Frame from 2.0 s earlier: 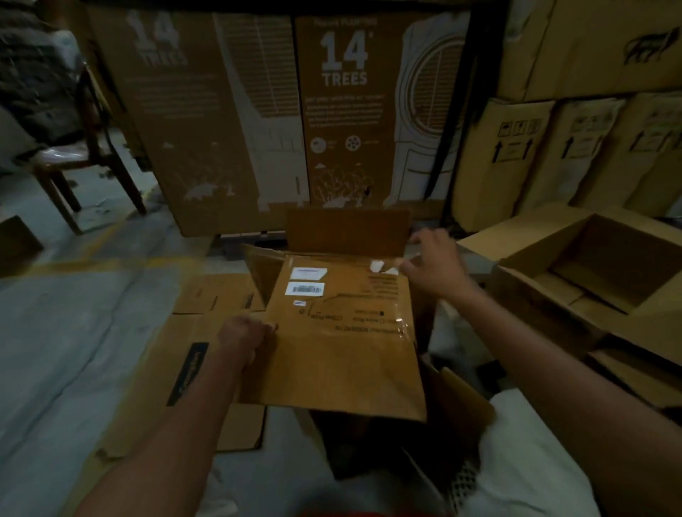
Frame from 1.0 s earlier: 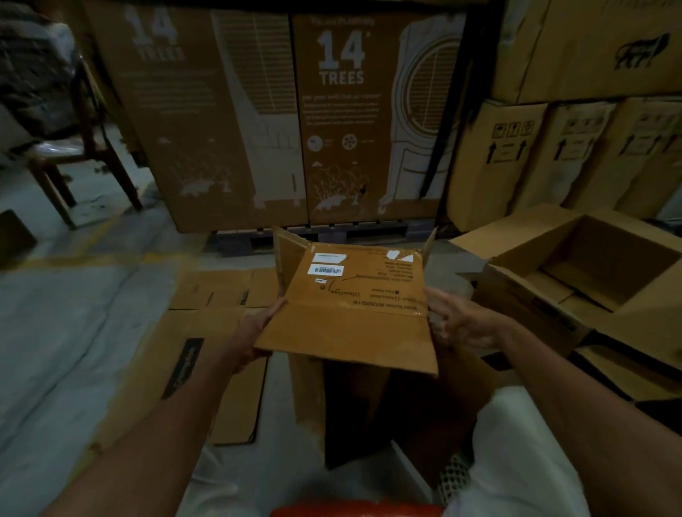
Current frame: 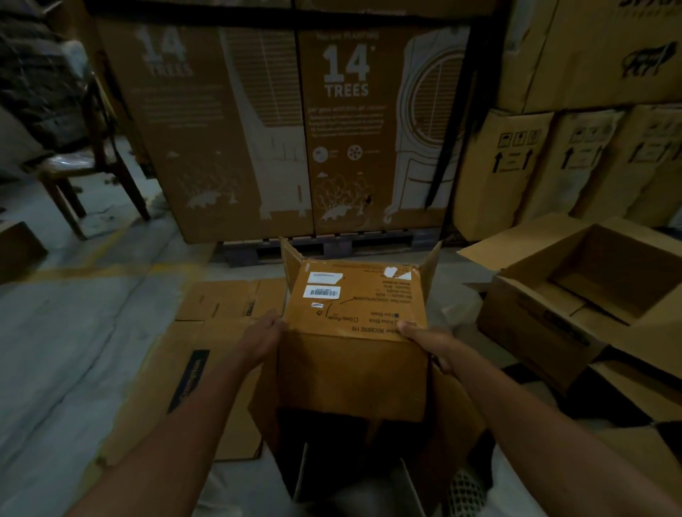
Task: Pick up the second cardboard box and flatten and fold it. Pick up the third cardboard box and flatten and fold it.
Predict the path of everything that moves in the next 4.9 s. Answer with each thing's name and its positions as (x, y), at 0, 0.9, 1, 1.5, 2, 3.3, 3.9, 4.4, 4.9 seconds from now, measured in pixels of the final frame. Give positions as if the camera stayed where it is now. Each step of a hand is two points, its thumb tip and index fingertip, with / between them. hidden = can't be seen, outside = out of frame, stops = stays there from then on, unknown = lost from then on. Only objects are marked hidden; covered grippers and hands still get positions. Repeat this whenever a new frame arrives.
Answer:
brown boAt cardboard box: (357, 357) (360, 302) (354, 299) (261, 263) (212, 250) (179, 351) (199, 364) (196, 358) (191, 342)
left hand: (287, 320)/(289, 326) (340, 288)/(347, 314) (323, 261)/(338, 291) (209, 181)/(222, 197) (186, 211)/(181, 206) (138, 413)/(128, 415) (166, 468)/(141, 451) (209, 430)/(204, 421) (265, 314)/(269, 314)
right hand: (399, 326)/(404, 335) (368, 236)/(377, 221) (362, 232)/(371, 217) (275, 220)/(270, 209) (288, 224)/(279, 223) (219, 414)/(224, 404) (228, 452)/(231, 445) (219, 447)/(223, 421) (259, 325)/(253, 298)

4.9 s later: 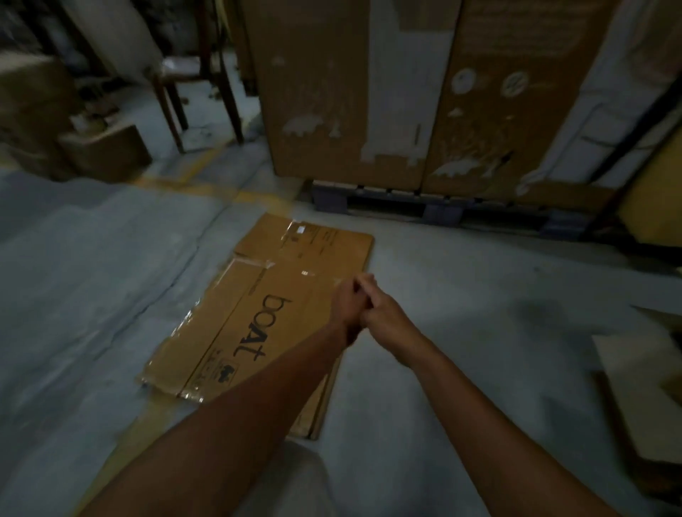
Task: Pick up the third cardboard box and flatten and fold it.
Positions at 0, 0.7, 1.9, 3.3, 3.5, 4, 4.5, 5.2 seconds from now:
Crompton ceiling fan cardboard box: hidden hidden hidden hidden hidden outside (558, 405) (576, 415)
left hand: (370, 298)/(373, 296) outside unknown

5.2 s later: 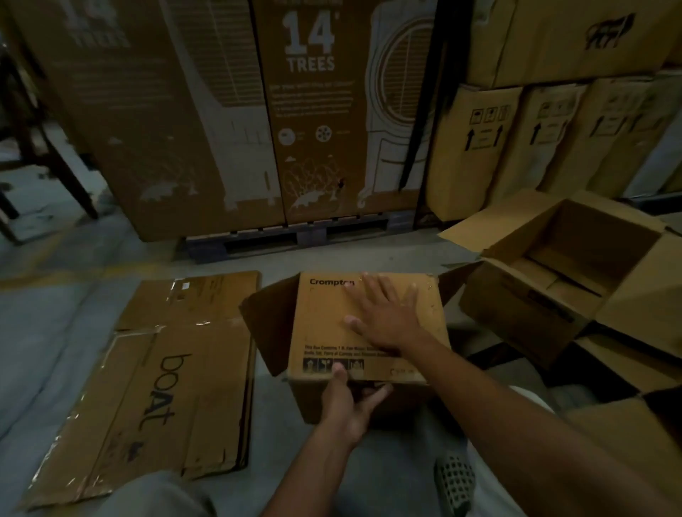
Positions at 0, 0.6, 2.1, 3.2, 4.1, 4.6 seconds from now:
Crompton ceiling fan cardboard box: (362, 336) (364, 322) (330, 325) (329, 332) (342, 366) (341, 364)
left hand: (341, 361)/(355, 358) (337, 343)/(299, 324) (309, 336)/(285, 342) (323, 367)/(286, 366) (342, 456)/(329, 420) (350, 471)/(351, 447)
right hand: (345, 315)/(349, 279) (394, 350)/(393, 309) (366, 357)/(391, 341) (362, 383)/(388, 344) (367, 450)/(354, 410) (385, 421)/(385, 395)

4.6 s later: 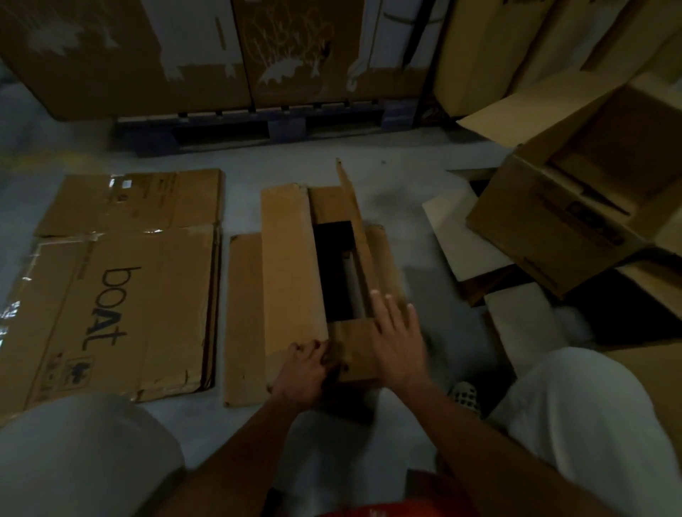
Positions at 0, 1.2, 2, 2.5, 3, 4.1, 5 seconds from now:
Crompton ceiling fan cardboard box: (320, 288) (324, 291) (326, 308) (323, 305) (318, 305) (313, 286) (322, 295)
left hand: (328, 405)/(330, 378) (291, 313)/(274, 326) (289, 401)/(270, 383) (314, 323)/(269, 294) (275, 332)/(255, 306) (277, 328)/(262, 308) (298, 338)/(276, 317)
right hand: (373, 356)/(373, 326) (382, 372)/(401, 349) (373, 392)/(383, 362) (366, 391)/(380, 370) (306, 317)/(313, 303) (304, 192)/(306, 164) (390, 367)/(402, 380)

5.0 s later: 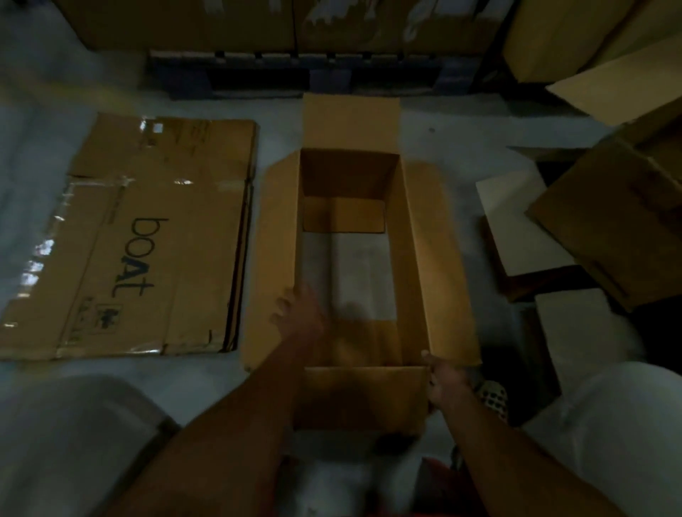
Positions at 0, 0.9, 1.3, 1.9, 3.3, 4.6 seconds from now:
Crompton ceiling fan cardboard box: (355, 272) hidden hidden hidden outside (122, 242)
left hand: (328, 316)/(305, 291) (435, 28)/(451, 45) outside unknown
right hand: (417, 355)/(426, 369) (472, 3)/outside outside unknown

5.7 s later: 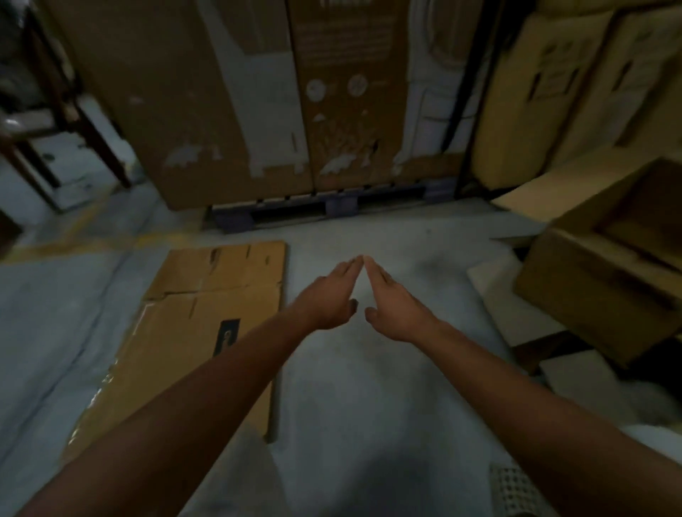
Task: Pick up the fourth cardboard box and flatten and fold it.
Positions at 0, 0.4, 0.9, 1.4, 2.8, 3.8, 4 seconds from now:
open Crompton cardboard box: hidden outside outside outside outside (369, 299) (361, 321)
left hand: (359, 300)/(360, 250) (616, 272)/(608, 219) outside outside (678, 206)/outside (333, 340)/(365, 340) (332, 360)/(353, 360)
right hand: (368, 308)/(373, 252) (584, 309)/(620, 229) outside outside outside (391, 250)/(386, 218) (381, 277)/(383, 243)

